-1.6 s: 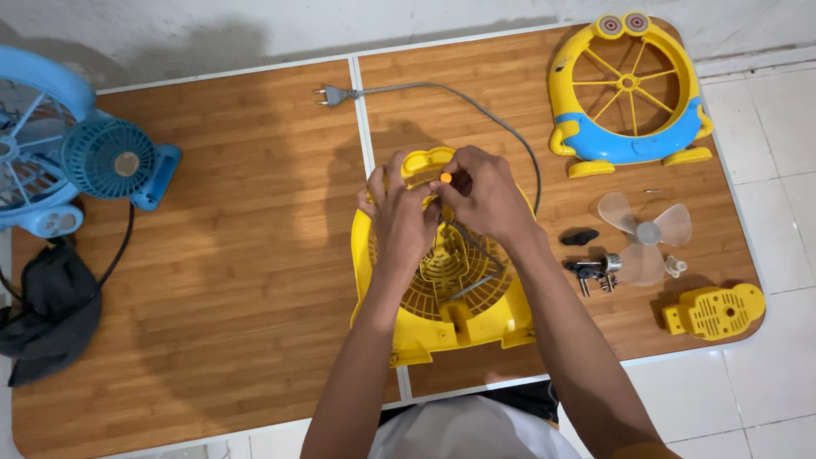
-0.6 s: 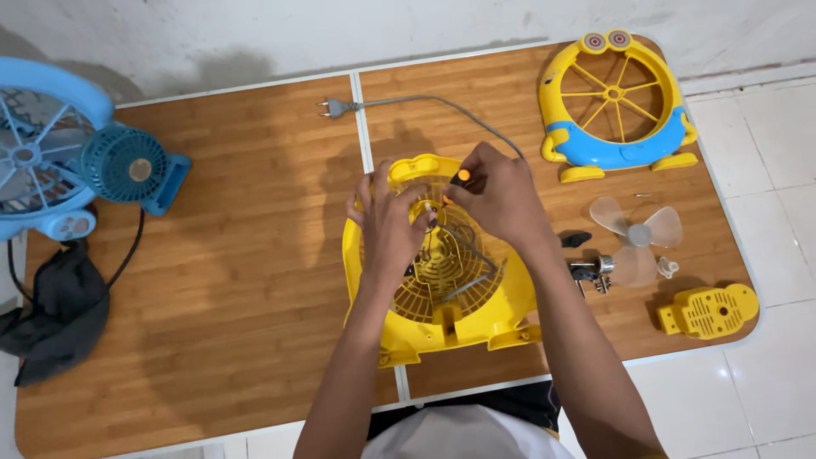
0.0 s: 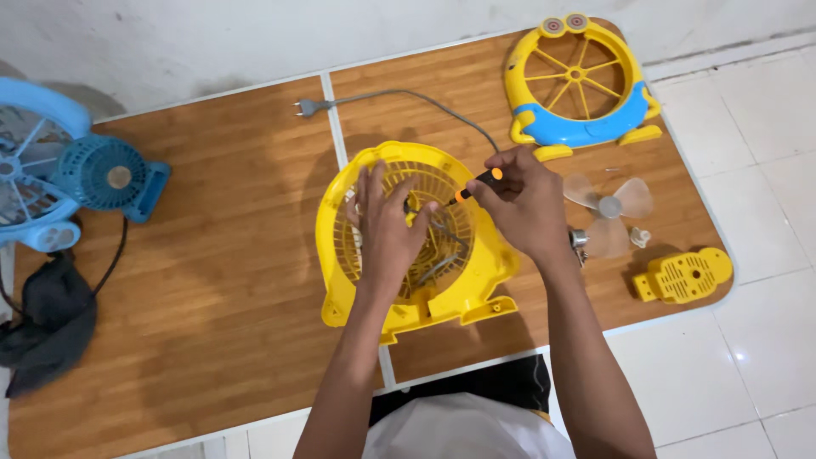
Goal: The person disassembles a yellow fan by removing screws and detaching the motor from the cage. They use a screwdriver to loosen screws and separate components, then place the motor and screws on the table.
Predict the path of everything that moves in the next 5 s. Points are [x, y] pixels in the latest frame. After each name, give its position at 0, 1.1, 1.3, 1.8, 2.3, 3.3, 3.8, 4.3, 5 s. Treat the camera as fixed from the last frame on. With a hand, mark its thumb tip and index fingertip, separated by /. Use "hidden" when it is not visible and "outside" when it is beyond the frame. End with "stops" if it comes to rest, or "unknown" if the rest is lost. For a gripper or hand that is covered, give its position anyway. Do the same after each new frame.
orange and black screwdriver: [474, 187] [612, 243] [613, 242] [611, 251] [613, 249] [579, 212] [486, 206] [466, 204] [459, 203]
small silver screw: hidden hidden hidden hidden hidden hidden [431, 221] [416, 223] [411, 220]
left hand: [434, 207]/[415, 178] [583, 272]/[577, 237] [589, 283]/[587, 254] [539, 244]/[534, 236] [575, 247]/[569, 245] [483, 231]/[478, 222] [420, 229]/[426, 218] [410, 230]/[416, 218] [404, 228]/[410, 216]
right hand: [472, 184]/[491, 168] [632, 238]/[640, 230] [631, 241]/[641, 233] [629, 251]/[637, 246] [632, 249]/[641, 243] [601, 206]/[618, 194] [504, 199]/[518, 182] [482, 197]/[495, 181] [474, 199]/[486, 181]

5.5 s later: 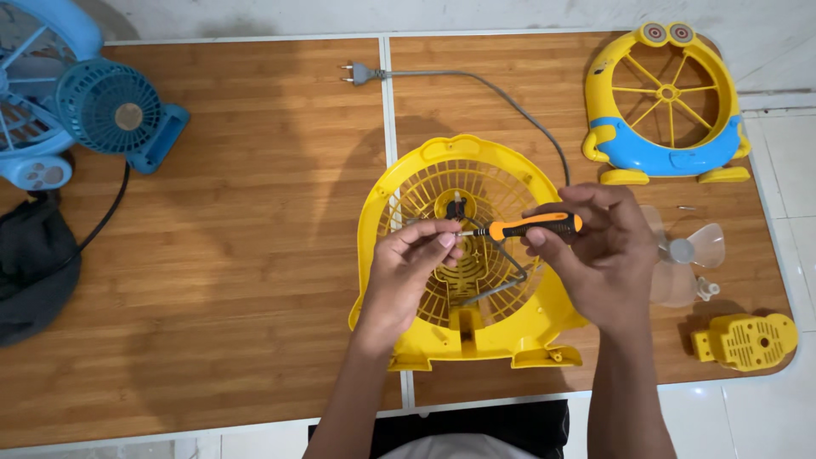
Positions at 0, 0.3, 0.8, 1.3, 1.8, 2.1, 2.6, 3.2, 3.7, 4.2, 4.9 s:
yellow rear fan cage: [462, 252] [462, 252] [462, 252] [462, 252] [462, 252] [462, 252] [462, 252] [475, 251] stops
orange and black screwdriver: [523, 227] [508, 217] [511, 206] [512, 205] [487, 214] [482, 193] [478, 191] [474, 193] [471, 194] stops
small silver screw: [460, 235] [457, 226] [449, 217] [450, 216] [444, 222] [448, 221] hidden hidden hidden hidden hidden
left hand: [449, 238]/[457, 226] [445, 232]/[450, 221] [437, 227]/[439, 212] [441, 223]/[443, 210] [435, 221]/[437, 206] [438, 222]/[441, 210] [442, 229]/[430, 204] [419, 211]/[384, 167] [437, 218]/[390, 162] [438, 217]/[392, 163] [449, 220]/[442, 174]
right hand: [535, 232]/[567, 197] [509, 226]/[530, 195] [527, 203]/[548, 182] [530, 195]/[544, 182] [491, 230]/[503, 198] [478, 199]/[504, 158] [473, 193]/[495, 163] [465, 196]/[485, 170] [461, 198]/[479, 171] [461, 198]/[480, 172] [449, 205]/[463, 183]

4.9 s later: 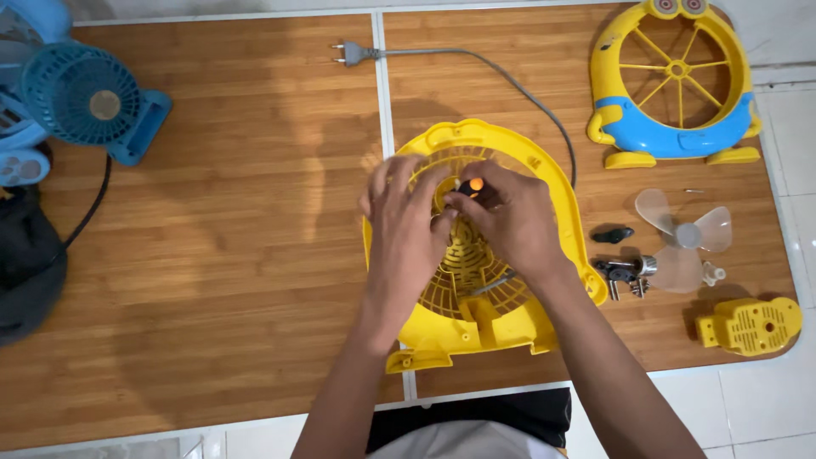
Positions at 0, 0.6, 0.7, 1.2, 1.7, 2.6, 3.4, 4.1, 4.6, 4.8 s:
left hand: [450, 216]/[442, 169] [460, 205]/[441, 164] [458, 206]/[442, 165] [460, 212]/[447, 187] [455, 215]/[453, 186] [455, 211]/[447, 189] stops
right hand: [451, 200]/[465, 177] [453, 203]/[446, 175] [448, 209]/[446, 179] [453, 203]/[454, 183] [443, 206]/[468, 192] [451, 206]/[454, 185] [449, 203]/[464, 193] [448, 203]/[450, 183] [440, 204]/[457, 187] [450, 201]/[451, 181]

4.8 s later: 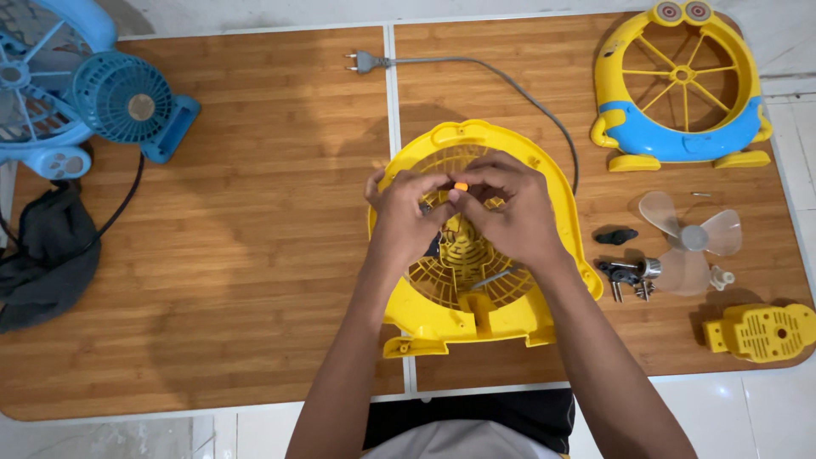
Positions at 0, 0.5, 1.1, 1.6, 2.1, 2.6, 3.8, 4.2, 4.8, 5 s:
yellow rear fan cage: [476, 237] [476, 235] [477, 238] [474, 237] [473, 236] [474, 236] [474, 257] [462, 248] stops
orange and black screwdriver: [459, 189] [459, 190] [463, 188] [463, 187] [470, 191] [490, 202] [576, 284] [678, 334] [754, 333] [719, 315]
left hand: [455, 204]/[450, 182] [459, 205]/[456, 178] [456, 206]/[456, 177] [456, 203]/[445, 180] [452, 206]/[445, 181] [441, 258]/[436, 198] [478, 275]/[473, 223] [609, 308]/[620, 285] [681, 325]/[697, 292] [660, 309]/[669, 277]
right hand: [452, 195]/[453, 176] [447, 197]/[468, 190] [455, 195]/[460, 179] [451, 188]/[470, 185] [457, 194]/[468, 173] [468, 194]/[484, 176] [561, 259]/[578, 244] [654, 305]/[668, 297] [720, 327]/[739, 325] [683, 322]/[701, 317]

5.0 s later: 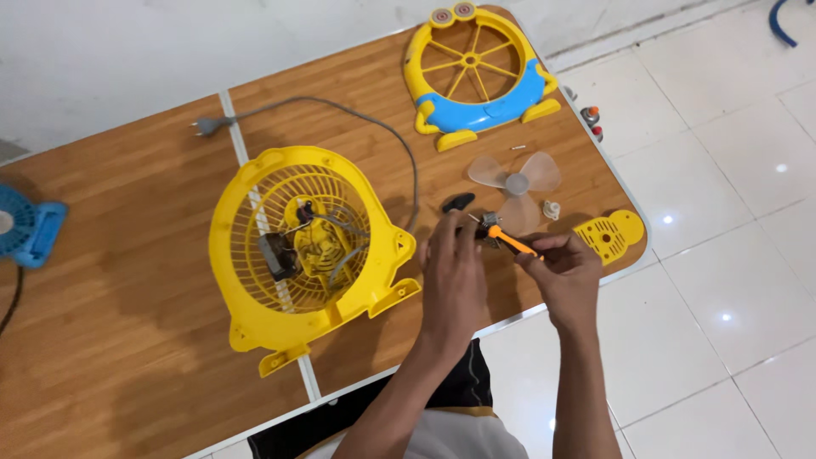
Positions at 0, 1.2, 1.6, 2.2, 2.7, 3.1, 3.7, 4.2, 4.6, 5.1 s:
orange and black screwdriver: [509, 240] [478, 247] [477, 246] [484, 261] stops
black motor bracket: [458, 203] [457, 192] [456, 195] [472, 211] [514, 217] [495, 213] [445, 213] [316, 234] [306, 226] [316, 217]
left hand: [480, 251]/[471, 221] [449, 202]/[441, 189] [449, 203]/[446, 198] [466, 219]/[462, 210] [513, 234]/[504, 218] [498, 238]/[487, 215] [439, 252]/[420, 223] [256, 260]/[241, 247] [251, 275]/[236, 239] [283, 293]/[259, 221]
right hand: [523, 256]/[535, 247] [490, 263]/[500, 243] [485, 264]/[500, 245] [499, 252]/[513, 234] [526, 228]/[519, 217] [502, 226]/[499, 213] [451, 226]/[449, 214] [317, 251]/[324, 233] [302, 237]/[312, 223] [310, 223]/[319, 202]

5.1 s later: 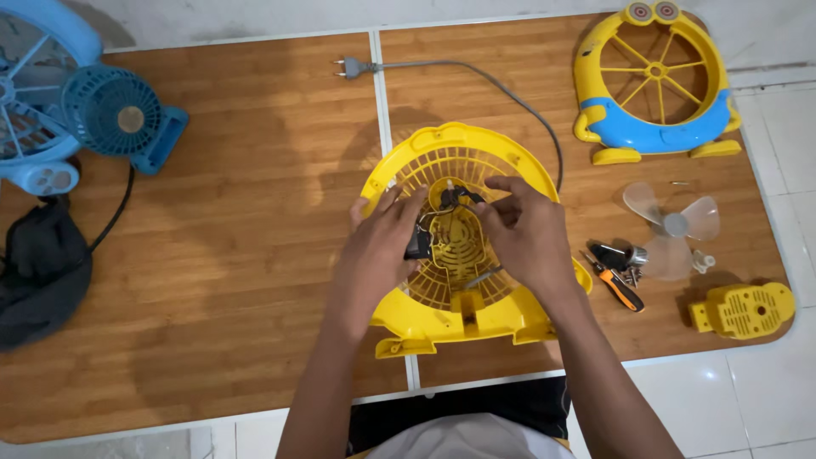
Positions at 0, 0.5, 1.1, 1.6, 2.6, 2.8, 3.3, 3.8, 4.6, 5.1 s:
black motor bracket: [473, 198] [467, 200] [464, 204] [467, 198] [484, 223] [484, 224] [471, 201] [469, 212] stops
metal motor stator with wires: [417, 241] [419, 240] [440, 245] [443, 241] [452, 221] [453, 223] [452, 231] [457, 233] [456, 232] [448, 240]
left hand: [417, 269]/[421, 189] [423, 261]/[421, 182] [446, 275]/[446, 178] [452, 270]/[457, 179] [441, 223]/[434, 194] [443, 220]/[437, 191] [441, 230]/[428, 187] [443, 231]/[429, 180] [444, 220]/[443, 185] [437, 227]/[447, 202]
right hand: [482, 206]/[490, 184] [482, 208]/[482, 200] [471, 214]/[474, 202] [470, 214]/[468, 200] [463, 233]/[462, 216] [462, 237]/[463, 219] [485, 219]/[477, 203] [482, 231]/[477, 204] [482, 240]/[470, 213] [469, 236]/[465, 205]

